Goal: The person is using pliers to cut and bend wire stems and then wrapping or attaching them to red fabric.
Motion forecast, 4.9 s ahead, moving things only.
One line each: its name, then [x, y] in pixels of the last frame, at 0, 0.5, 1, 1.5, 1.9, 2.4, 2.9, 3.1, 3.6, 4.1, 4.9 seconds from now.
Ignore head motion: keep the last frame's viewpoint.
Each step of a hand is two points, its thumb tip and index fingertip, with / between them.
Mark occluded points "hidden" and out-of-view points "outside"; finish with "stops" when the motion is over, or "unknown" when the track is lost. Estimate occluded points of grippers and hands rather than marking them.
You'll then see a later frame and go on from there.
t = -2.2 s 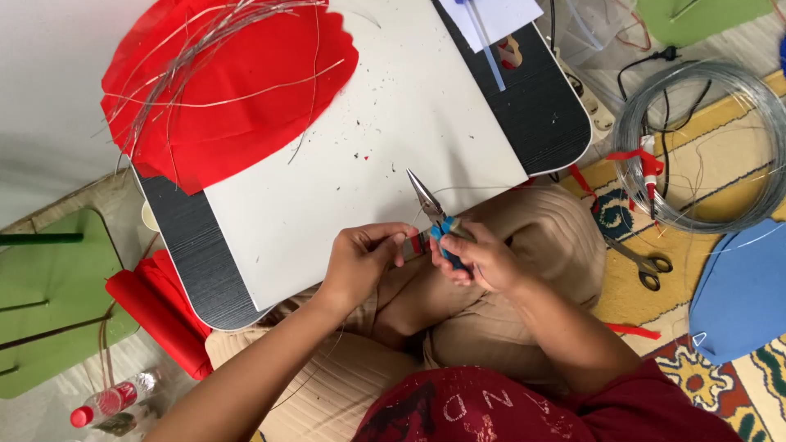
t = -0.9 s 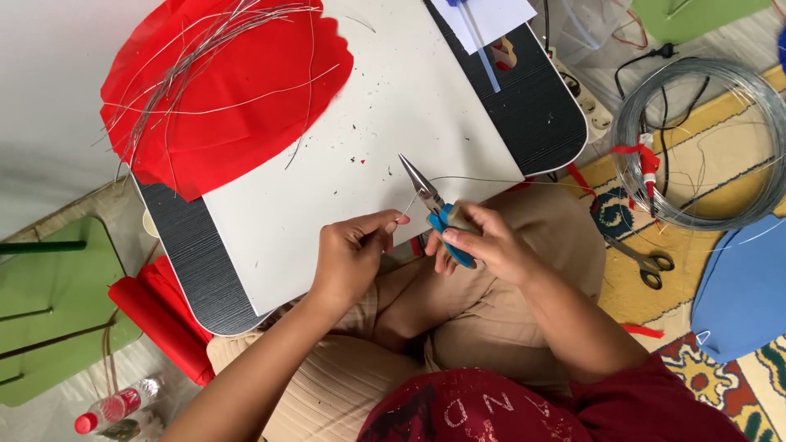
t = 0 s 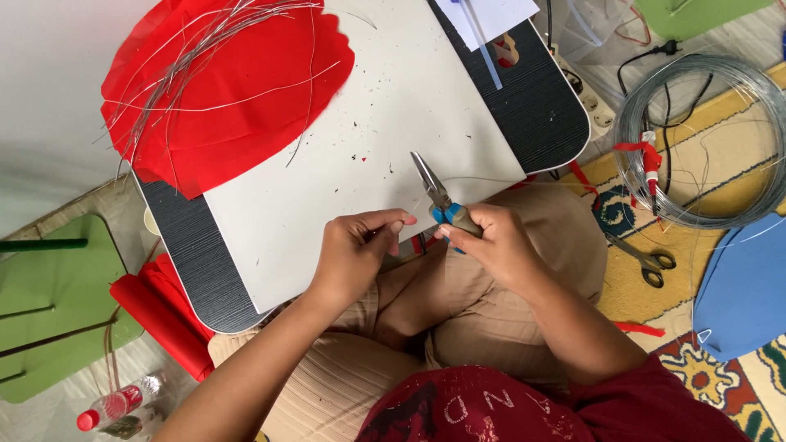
blue-handled needle-nose pliers: [445, 209] [449, 210] [444, 210] [437, 189] [432, 192] [431, 199] [426, 208] [425, 208] [437, 216] [438, 214] [421, 146]
short cut piece of silver wire: [391, 231] [393, 232] [394, 231] [394, 229] [386, 236] [390, 244] [371, 248] [373, 247] [373, 254] [379, 256] [303, 206]
long strand of silver wire: [510, 182] [518, 189] [507, 182] [499, 166] [508, 182] [498, 179] [494, 187] [495, 188] [518, 201] [512, 201] [529, 137]
left hand: [394, 223]/[410, 221] [396, 225]/[411, 224] [397, 225]/[412, 223] [403, 217]/[414, 204] [391, 224]/[405, 216] [394, 232]/[408, 218] [403, 210]/[407, 200] [402, 214]/[405, 198] [412, 225]/[422, 214] [413, 228]/[422, 217] [325, 199]/[323, 185]
right hand: [436, 234]/[449, 251] [442, 231]/[462, 253] [439, 235]/[442, 196] [426, 206]/[446, 198] [428, 206]/[441, 191] [418, 221]/[433, 201] [420, 229]/[424, 217] [427, 229]/[433, 229] [441, 234]/[445, 235] [420, 243]/[424, 229] [416, 170]/[431, 155]

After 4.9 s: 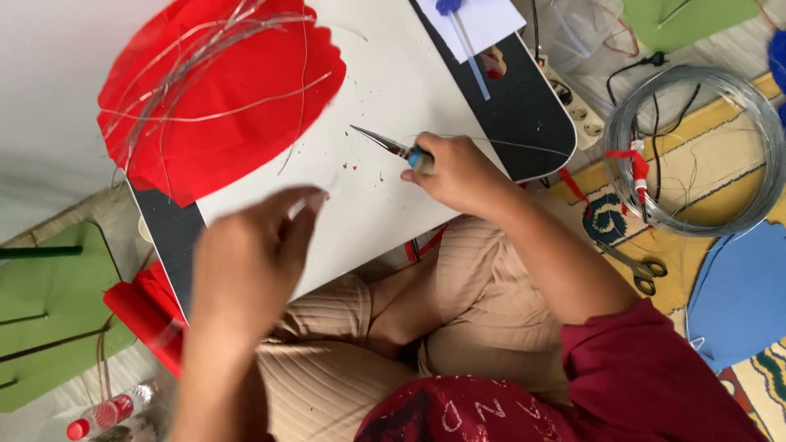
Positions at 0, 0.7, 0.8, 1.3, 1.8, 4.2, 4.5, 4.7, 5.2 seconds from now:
blue-handled needle-nose pliers: [411, 155] [393, 173] [392, 174] [395, 188] [402, 198] [371, 197] stops
short cut piece of silver wire: [292, 214] [298, 95] [299, 101] [304, 135] stops
long strand of silver wire: [516, 145] [531, 158] [532, 158] [516, 174] [512, 175] [425, 73] [469, 129] [497, 166] [568, 256]
left hand: [314, 207]/[313, 193] [323, 45]/[324, 38] [368, 74]/[377, 72] [433, 171]/[436, 158] [438, 164]/[430, 162] unknown
right hand: [408, 178]/[421, 164] [408, 189]/[413, 171] [406, 188]/[413, 170] [407, 196]/[417, 181] [402, 194]/[411, 189] [512, 104]/[508, 110] [537, 218]/[520, 212] [507, 262]/[499, 267] [466, 289]/[461, 279]

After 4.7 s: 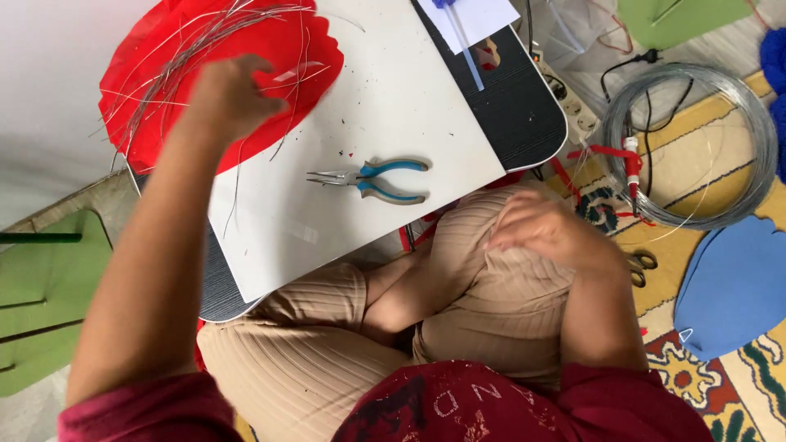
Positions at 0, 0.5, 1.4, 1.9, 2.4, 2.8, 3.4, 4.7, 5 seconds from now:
long strand of silver wire: [491, 150] [559, 238] [546, 197] [560, 182] [567, 200] [565, 209] [614, 203] [597, 326] [603, 332]
left hand: [276, 109]/[267, 70] [404, 289]/[405, 282] [386, 273]/[388, 273] [420, 269]/[425, 272] [496, 277]/[512, 271] [538, 258]/[547, 256] [548, 227]/[552, 224] [545, 176]/[571, 162] [546, 163]/[574, 146]
right hand: [500, 245]/[492, 248] [461, 271]/[456, 262] [602, 178]/[600, 160] [589, 175]/[587, 181] [570, 188]/[566, 184] [588, 204]/[583, 183] [684, 199]/[682, 183] outside outside

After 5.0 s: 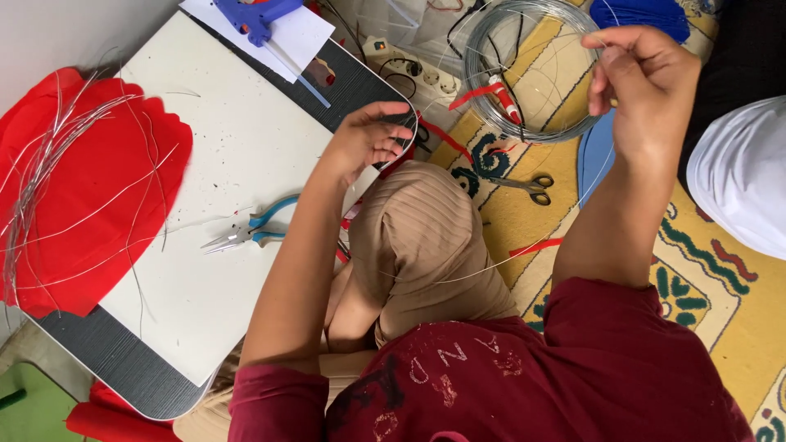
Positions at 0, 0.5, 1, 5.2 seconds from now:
long strand of silver wire: [491, 266] [491, 269] [429, 236] [299, 216]
left hand: [387, 136]/[405, 109] [366, 101]/[388, 96] [350, 89]/[379, 84] unknown
right hand: [611, 50]/[590, 37] [607, 64]/[589, 45] [417, 177]/[405, 168] [536, 266]/[540, 267]

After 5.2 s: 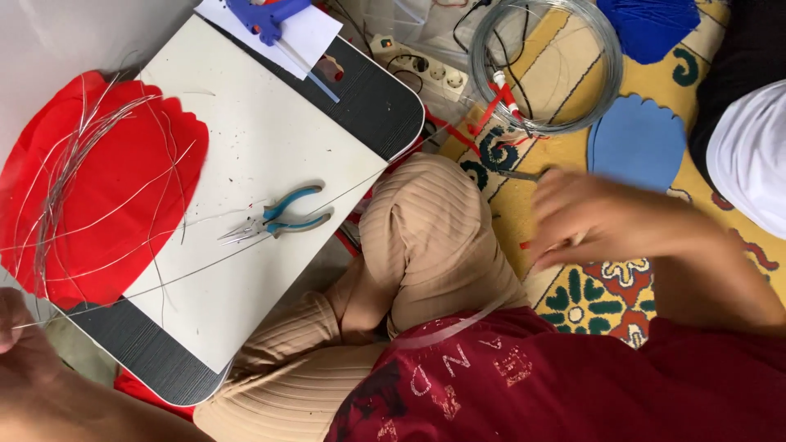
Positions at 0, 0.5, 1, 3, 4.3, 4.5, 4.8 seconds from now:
long strand of silver wire: [307, 216] [336, 163] [277, 295] [390, 266] [365, 257] [335, 138] [441, 329]

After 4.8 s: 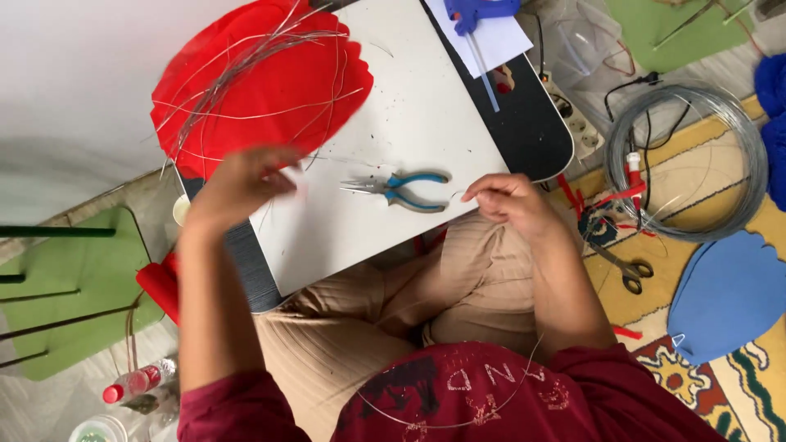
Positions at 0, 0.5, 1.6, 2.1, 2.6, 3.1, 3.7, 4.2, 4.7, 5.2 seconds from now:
short cut piece of silver wire: [305, 128] [312, 135] [311, 314] [332, 245] [362, 150] [329, 230] [344, 241] [352, 212] [353, 216] [360, 216]
long strand of silver wire: [522, 374] [519, 323] [445, 280] [417, 205] [373, 256] [375, 269] [372, 282] [407, 334] [390, 298] [407, 297]
left hand: [299, 196]/[305, 160] [326, 131]/[317, 126] [387, 326]/[383, 315] [242, 272]/[246, 269] [308, 98]/[315, 112] [306, 187]/[290, 167] [317, 200]/[292, 175] [325, 148]/[299, 110] [327, 149]/[305, 115] [337, 164]/[343, 149]
right hand: [482, 197]/[467, 193] [446, 168]/[432, 164] [447, 143]/[442, 149] [416, 162]/[409, 167] [374, 206]/[368, 215] [359, 209]/[350, 213] [347, 227]/[333, 217] [330, 140]/[322, 132] [328, 143]/[322, 144] [335, 128]/[332, 133]

